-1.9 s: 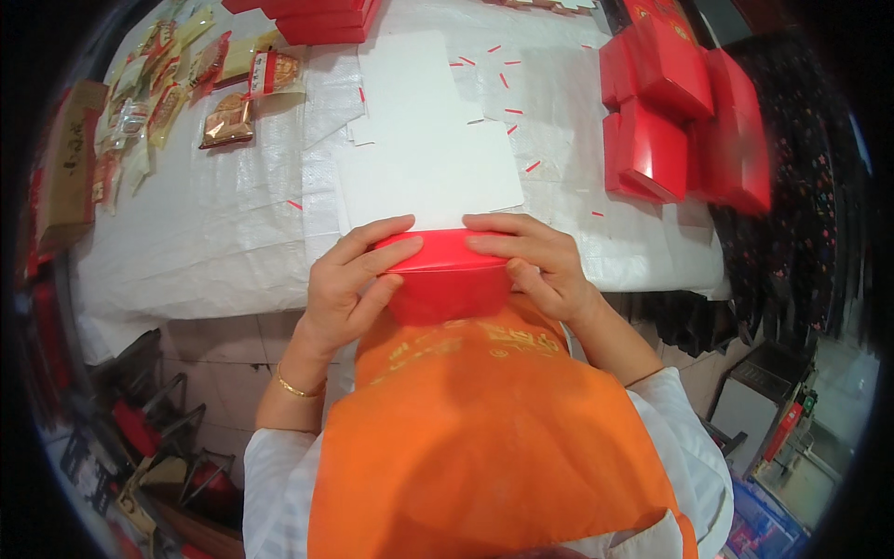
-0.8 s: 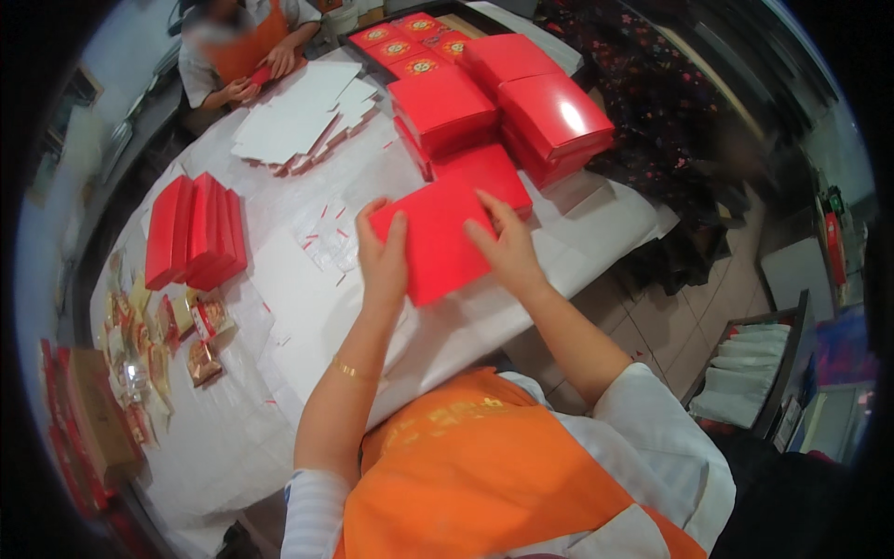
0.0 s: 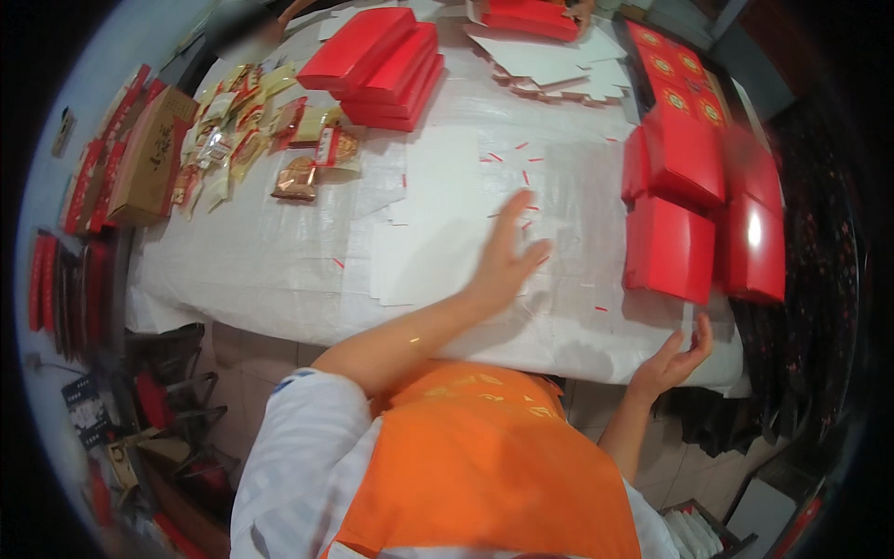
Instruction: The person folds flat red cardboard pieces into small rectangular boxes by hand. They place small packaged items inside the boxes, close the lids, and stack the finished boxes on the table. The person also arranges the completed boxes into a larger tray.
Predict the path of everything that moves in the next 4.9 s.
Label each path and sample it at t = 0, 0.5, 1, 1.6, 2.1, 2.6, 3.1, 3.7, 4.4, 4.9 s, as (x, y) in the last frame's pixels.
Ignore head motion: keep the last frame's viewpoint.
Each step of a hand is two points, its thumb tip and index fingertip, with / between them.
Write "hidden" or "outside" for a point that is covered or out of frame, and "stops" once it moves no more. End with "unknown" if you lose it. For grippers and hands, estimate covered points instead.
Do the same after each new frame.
large black tray with brown base: hidden hidden hidden hidden (865, 332) (849, 310) (781, 145) (392, 275) (461, 282) (435, 297)
left hand: (540, 242)/(523, 191) (389, 258)/(379, 231) (404, 243)/(393, 218) (393, 238)/(388, 212) (385, 228)/(373, 202) (372, 242)/(363, 218) (349, 243)/(345, 213) (278, 345)/(274, 297) (346, 337)/(334, 288) (325, 369)/(300, 309)
right hand: (677, 329)/(699, 316) (507, 256)/(517, 222) (502, 229)/(507, 203) (489, 229)/(497, 206) (593, 225)/(599, 187) (816, 359)/(839, 353) (767, 395)/(799, 386) (542, 401)/(536, 394) (564, 384)/(566, 373) (575, 386)/(573, 373)

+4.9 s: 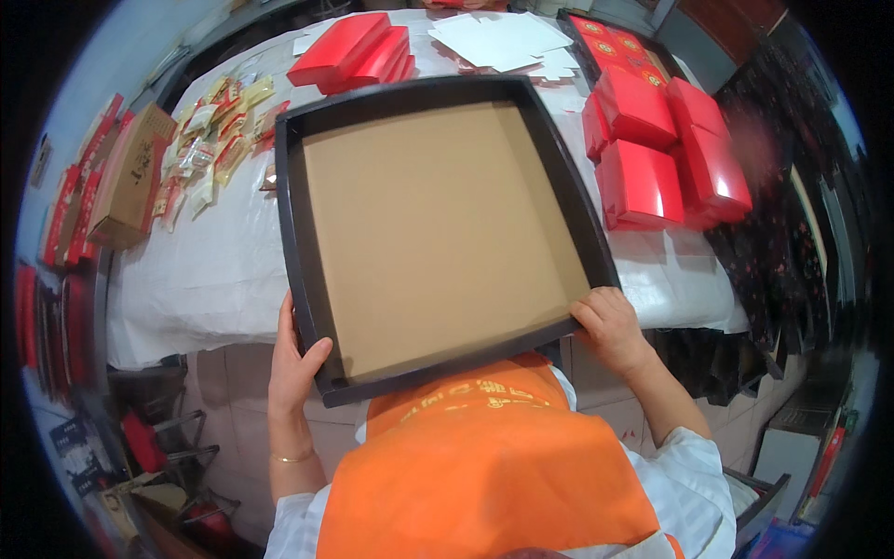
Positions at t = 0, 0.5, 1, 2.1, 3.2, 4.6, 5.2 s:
large black tray with brown base: (439, 235) (371, 138) (381, 163) (458, 218) stops
long red box with round emblem: (339, 49) (339, 49) (339, 49) (339, 49) (373, 75) (451, 145) (451, 145)
long red box with round emblem: (369, 66) (369, 66) (369, 66) (369, 66) (369, 66) (345, 43) (356, 55)
left hand: (327, 341)/(297, 286) (120, 322)/(160, 257) (196, 258)/(195, 227) (332, 162)/(318, 154) (360, 88)/(354, 56) (319, 77)/(302, 68) (304, 70)/(308, 66)
right hand: (581, 329)/(577, 312) (646, 152)/(638, 138) (636, 164)/(627, 151) (544, 324)/(544, 303) (432, 94)/(431, 55) (406, 101)/(412, 80) (397, 108)/(393, 49)

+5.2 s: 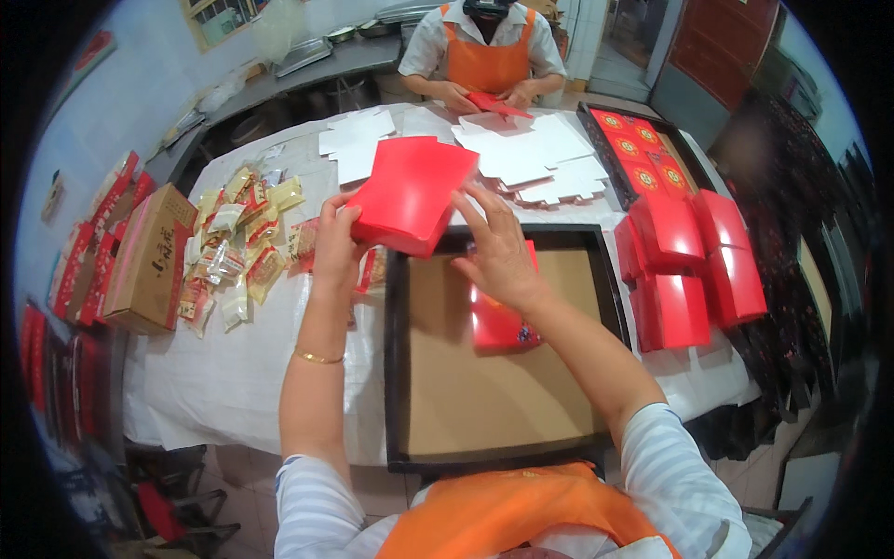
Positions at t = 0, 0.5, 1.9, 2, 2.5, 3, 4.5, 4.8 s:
small square red box: (676, 310) (676, 310) (676, 310) (676, 310) (676, 310) (676, 310) (675, 308) (692, 296)
long red box with round emblem: (413, 194) (530, 368) (510, 401) (509, 401) (509, 398) (511, 394) (509, 405) (509, 404)
left hand: (355, 203)/(356, 194) (431, 330)/(447, 334) (493, 362)/(468, 325) (489, 367)/(459, 330) (491, 432)/(467, 397) (492, 448)/(474, 395) (506, 346)/(511, 315) (503, 344)/(509, 321)
right hand: (458, 257)/(457, 197) (557, 355)/(552, 342) (532, 399)/(545, 363) (530, 397)/(548, 361) (534, 380)/(540, 359) (535, 371)/(540, 349) (672, 340)/(673, 308) (700, 330)/(715, 303)

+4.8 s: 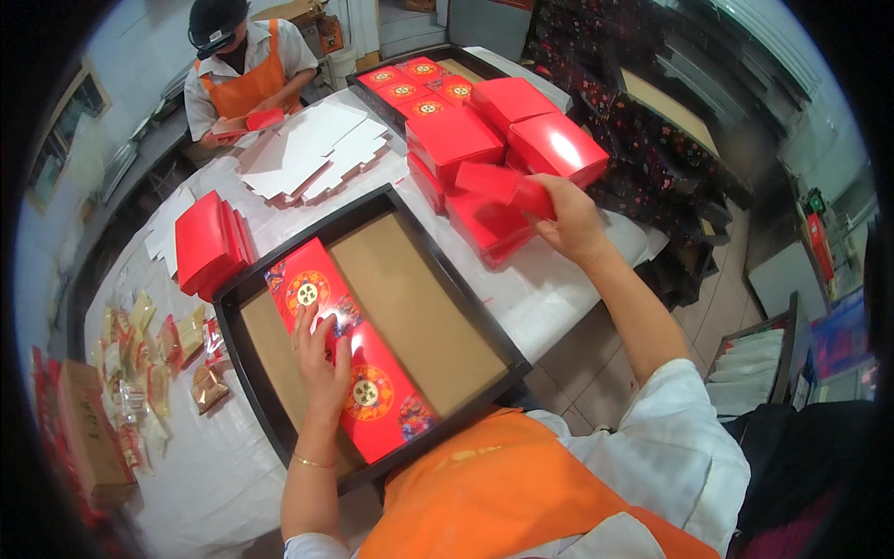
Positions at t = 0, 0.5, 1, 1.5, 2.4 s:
small square red box: (503, 189) (403, 246) (412, 290) (402, 236) (370, 247)
left hand: (342, 341)/(333, 318) (339, 335)/(313, 309) (333, 331)/(315, 307) (347, 321)/(332, 298) (378, 297)/(340, 263)
right hand: (535, 216)/(533, 181) (420, 231)/(424, 217) (396, 270)/(385, 255) (426, 212)/(427, 181) (390, 280)/(364, 255)

